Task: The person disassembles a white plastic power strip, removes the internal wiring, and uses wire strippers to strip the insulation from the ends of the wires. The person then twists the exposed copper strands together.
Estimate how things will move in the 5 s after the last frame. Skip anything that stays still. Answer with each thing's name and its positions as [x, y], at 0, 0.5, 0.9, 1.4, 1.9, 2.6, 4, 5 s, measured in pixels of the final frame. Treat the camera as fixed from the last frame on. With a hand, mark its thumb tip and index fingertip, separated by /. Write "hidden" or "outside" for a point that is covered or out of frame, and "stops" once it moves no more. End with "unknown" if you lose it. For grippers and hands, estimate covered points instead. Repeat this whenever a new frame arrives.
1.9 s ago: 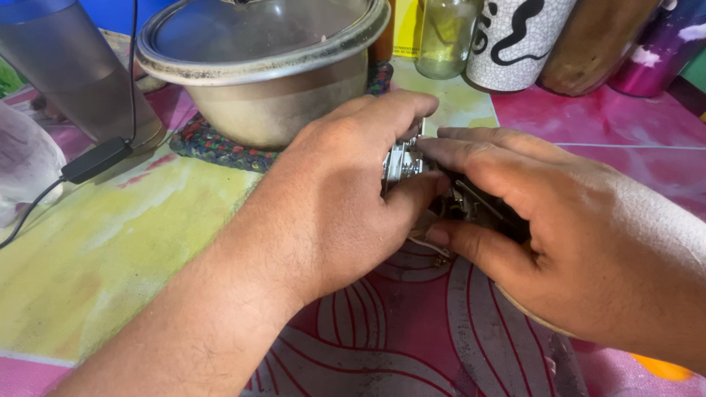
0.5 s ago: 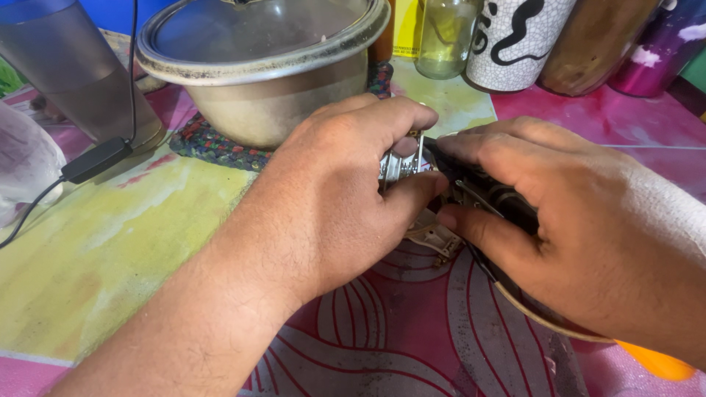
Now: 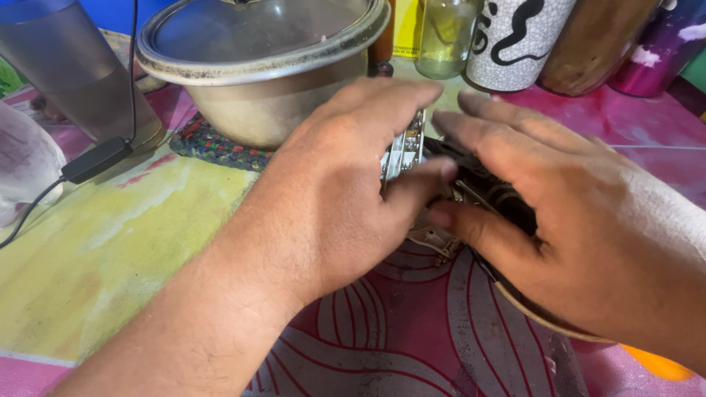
white power strip housing: [404, 154] [409, 156] [409, 156] [409, 156] [409, 156] [405, 140] [412, 182] [398, 171]
black-handled long-nose pliers: [507, 204] [507, 204] [507, 204] [507, 204] [507, 204] [507, 204] [512, 208] [480, 210]
left hand: [440, 177]/[430, 92] [470, 161]/[416, 58] [468, 166]/[418, 69] [467, 170]/[417, 77] [464, 166]/[410, 73] [460, 151]/[408, 58] [435, 219]/[460, 127] [396, 201]/[443, 124]
right hand: [437, 211]/[451, 113] [435, 216]/[456, 102] [439, 217]/[459, 102] [435, 217]/[460, 106] [436, 217]/[453, 107] [458, 183]/[452, 123] [452, 263]/[453, 170] [426, 280]/[421, 178]

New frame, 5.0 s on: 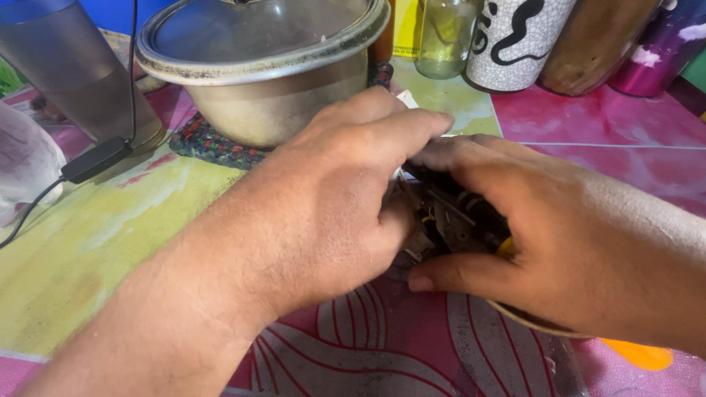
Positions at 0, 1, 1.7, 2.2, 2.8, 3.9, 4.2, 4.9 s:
white power strip housing: [397, 171] [398, 137] [399, 138] [397, 137] [389, 142] [413, 123] [424, 122] [417, 149]
black-handled long-nose pliers: [480, 210] [481, 209] [486, 202] [486, 203] [492, 197] [528, 190] stops
left hand: [395, 201]/[443, 124] [375, 174]/[414, 73] [390, 169]/[416, 62] [388, 182]/[408, 103] [389, 181]/[387, 113] [399, 154]/[401, 114] [408, 169]/[404, 118] [408, 166]/[380, 129]
right hand: [426, 280]/[421, 177] [420, 239]/[412, 168] [436, 226]/[420, 150] [429, 227]/[416, 155] [438, 210]/[427, 141] [457, 185]/[462, 148] [472, 158]/[522, 88] [481, 165]/[486, 128]

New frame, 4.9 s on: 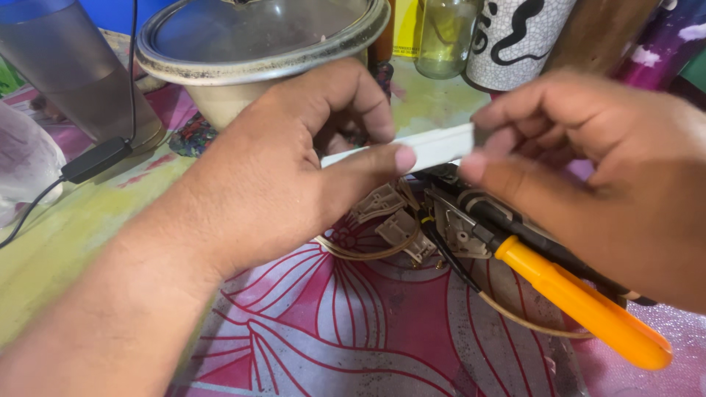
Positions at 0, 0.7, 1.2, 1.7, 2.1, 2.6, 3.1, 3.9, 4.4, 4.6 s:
white power strip housing: [414, 151] [345, 197] [339, 209] [309, 271] [309, 253] stops
black-handled long-nose pliers: [518, 226] [525, 192] [541, 215] [536, 215] [543, 209] [536, 210] [532, 206] [466, 225] [464, 220] [506, 202]
left hand: [406, 167]/[378, 131] [373, 202]/[383, 89] [381, 201]/[376, 139] [371, 199]/[356, 152] [401, 175]/[402, 71] [414, 159]/[406, 65] [409, 150]/[403, 13] [371, 150]/[391, 65] [367, 146]/[392, 56] [375, 144]/[405, 35]
right hand: [478, 167]/[484, 130] [467, 206]/[503, 183] [492, 184]/[506, 154] [487, 172]/[494, 163] [499, 164]/[494, 168] [489, 152]/[486, 183] [488, 128]/[480, 194] [428, 138]/[438, 216] [421, 129]/[436, 212] [451, 108]/[456, 194]

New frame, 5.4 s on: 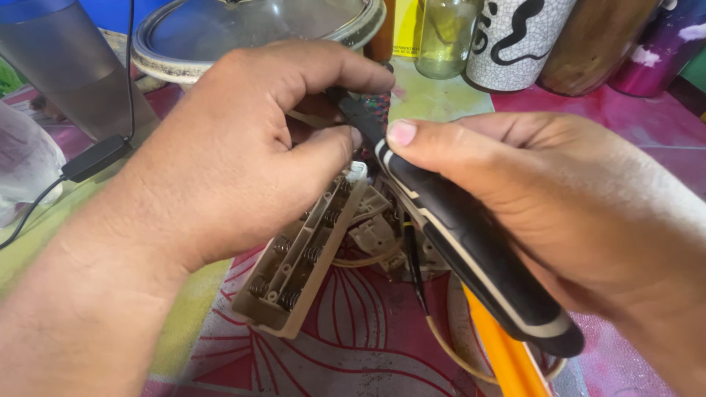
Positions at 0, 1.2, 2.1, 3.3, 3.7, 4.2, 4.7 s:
black-handled long-nose pliers: [458, 226] [512, 203] [495, 217] [506, 227] [505, 232] [495, 241] [478, 192]
beige wire with black tape: [428, 316] [381, 319] [381, 316] [376, 304] [374, 305] [357, 300] [349, 282]
left hand: [346, 142]/[383, 90] [373, 175]/[363, 162] [387, 170]/[385, 144] [393, 183]/[409, 132] [383, 188]/[405, 128] [378, 177]/[399, 151] [372, 161]/[389, 113]
right hand: [415, 137]/[418, 203] [456, 127]/[469, 193] [453, 157]/[463, 163] [455, 178]/[482, 165] [451, 184]/[481, 165] [440, 190]/[465, 174] [443, 209]/[444, 165]

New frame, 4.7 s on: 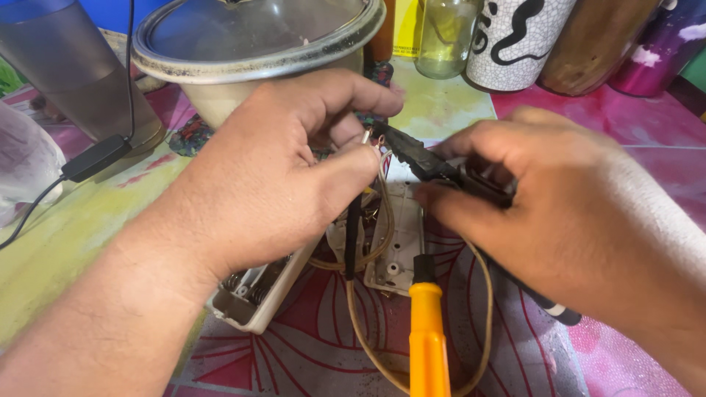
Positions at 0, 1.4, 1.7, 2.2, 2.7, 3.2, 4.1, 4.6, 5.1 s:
white power strip housing: [268, 278] [268, 278] [268, 278] [279, 249] [278, 248] [288, 245] [347, 157] [344, 179] [348, 185]
black-handled long-nose pliers: [480, 193] [403, 137] stops
orange-handled screwdriver: [427, 325] [422, 325] [423, 330] [429, 337] [481, 321] [482, 304] [514, 276] [540, 332] [525, 305]
beige wire with black tape: [350, 283] [332, 306] [332, 306] [332, 306] [332, 306] [332, 306] [340, 264] [329, 266] [364, 281]
left hand: [374, 162]/[391, 113] [343, 136]/[350, 112] [305, 151]/[290, 116] [321, 183]/[281, 145] [333, 184]/[291, 168] [348, 183]/[307, 167] [361, 75]/[356, 44] [382, 95]/[365, 72] [383, 105]/[371, 86]
right hand: [445, 210]/[446, 166] [406, 237]/[403, 230] [400, 273]/[415, 251] [394, 271]/[424, 231] [416, 238]/[437, 202] [448, 207]/[457, 178] [451, 165]/[423, 156] [400, 196]/[394, 194] [392, 177]/[418, 200]

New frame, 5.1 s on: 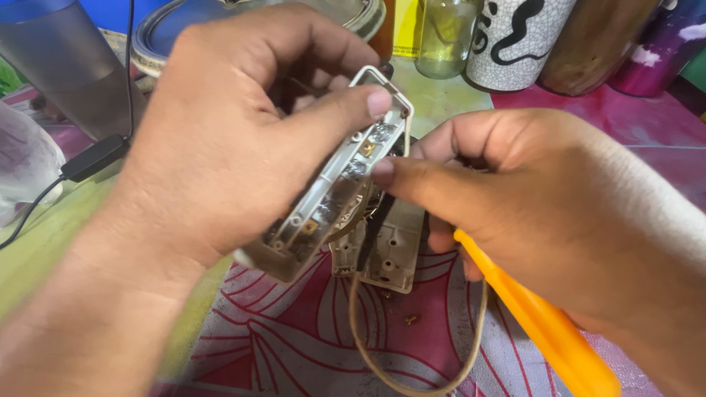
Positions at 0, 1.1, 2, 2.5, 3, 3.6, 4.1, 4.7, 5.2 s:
white power strip housing: [336, 176] [272, 239] [237, 262] [205, 308] [217, 307] [209, 308] stops
orange-handled screwdriver: [518, 300] [479, 320] [514, 345] [525, 360] [536, 373] stops
beige wire with black tape: [357, 276] [348, 291] [366, 332] [359, 332] [356, 334] [361, 326] [366, 333] [368, 346] [346, 353]
left hand: [377, 101]/[365, 82] [331, 170]/[336, 169] [274, 182]/[286, 186] [290, 189]/[242, 222] [288, 183]/[248, 173] [310, 180]/[299, 162] [309, 168]/[307, 157] [313, 179]/[325, 169] [314, 198]/[318, 186]
right hand: [386, 173]/[413, 196] [376, 188]/[399, 217] [371, 208]/[374, 224] [365, 218]/[374, 234] [358, 220]/[379, 245] [362, 218]/[383, 212] [374, 226]/[394, 227] [360, 233]/[381, 213] [345, 224]/[353, 220]

